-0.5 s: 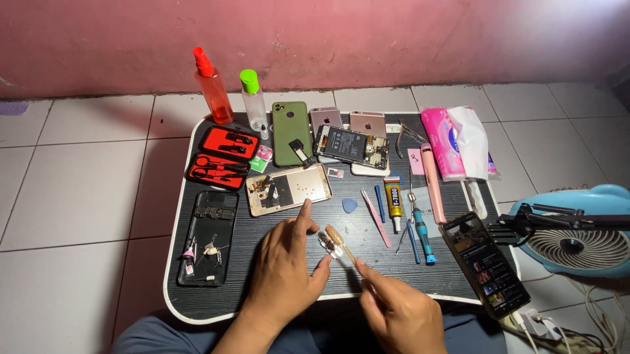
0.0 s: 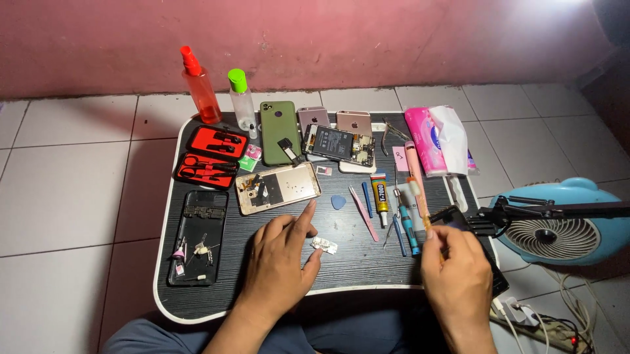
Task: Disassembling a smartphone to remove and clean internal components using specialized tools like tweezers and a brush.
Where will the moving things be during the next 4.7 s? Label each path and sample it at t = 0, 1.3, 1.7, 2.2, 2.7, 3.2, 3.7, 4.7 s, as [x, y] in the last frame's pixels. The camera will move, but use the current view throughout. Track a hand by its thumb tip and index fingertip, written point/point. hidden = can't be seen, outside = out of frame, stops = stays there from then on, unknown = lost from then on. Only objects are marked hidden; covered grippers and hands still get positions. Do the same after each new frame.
orange toothbrush: [423, 209] [413, 200] stops
small circuit board: [324, 245] [320, 244] [322, 244] [323, 242] [321, 241] [313, 235] stops
pink rotary pen tool: [415, 177] [415, 177] [415, 177] [415, 177] [415, 177] [415, 177] [420, 176] [310, 282]
left hand: [318, 253]/[313, 202] [309, 255]/[306, 202] [312, 253]/[309, 201] [312, 252]/[318, 207] [315, 253]/[313, 204] [317, 252]/[314, 211] [326, 253]/[325, 228] [325, 289]/[323, 273]
right hand: [433, 237]/[432, 235] [329, 256]/[333, 238] [330, 253]/[333, 242] [331, 251]/[335, 238] [330, 249]/[335, 236] [379, 216]/[378, 212] [427, 185]/[424, 195] [422, 206]/[413, 229]

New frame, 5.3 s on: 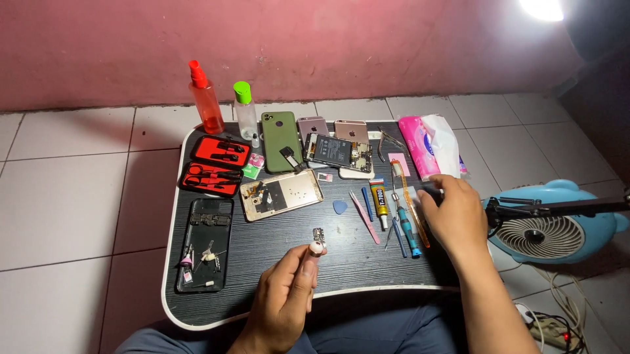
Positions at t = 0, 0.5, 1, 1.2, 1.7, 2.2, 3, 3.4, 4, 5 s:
pink rotary pen tool: [310, 267] [317, 289] [131, 259] [116, 272] [133, 266] [145, 263] [161, 236] [161, 239] [160, 247] [293, 257]
left hand: [309, 262]/[327, 254] [297, 263]/[325, 257] [87, 232]/[114, 202] [84, 238]/[113, 215] [117, 229]/[144, 218] [138, 228]/[150, 217] [158, 227]/[170, 218] [162, 232]/[166, 219] [187, 250]/[162, 222] [304, 256]/[312, 234]
right hand: [422, 194]/[433, 181] [321, 294]/[331, 330] [315, 301]/[309, 307] [270, 296]/[264, 290] [211, 277]/[206, 273] [195, 267]/[195, 258] [195, 257]/[209, 264] [198, 261]/[216, 262] [223, 258]/[231, 254] [346, 224]/[341, 222]

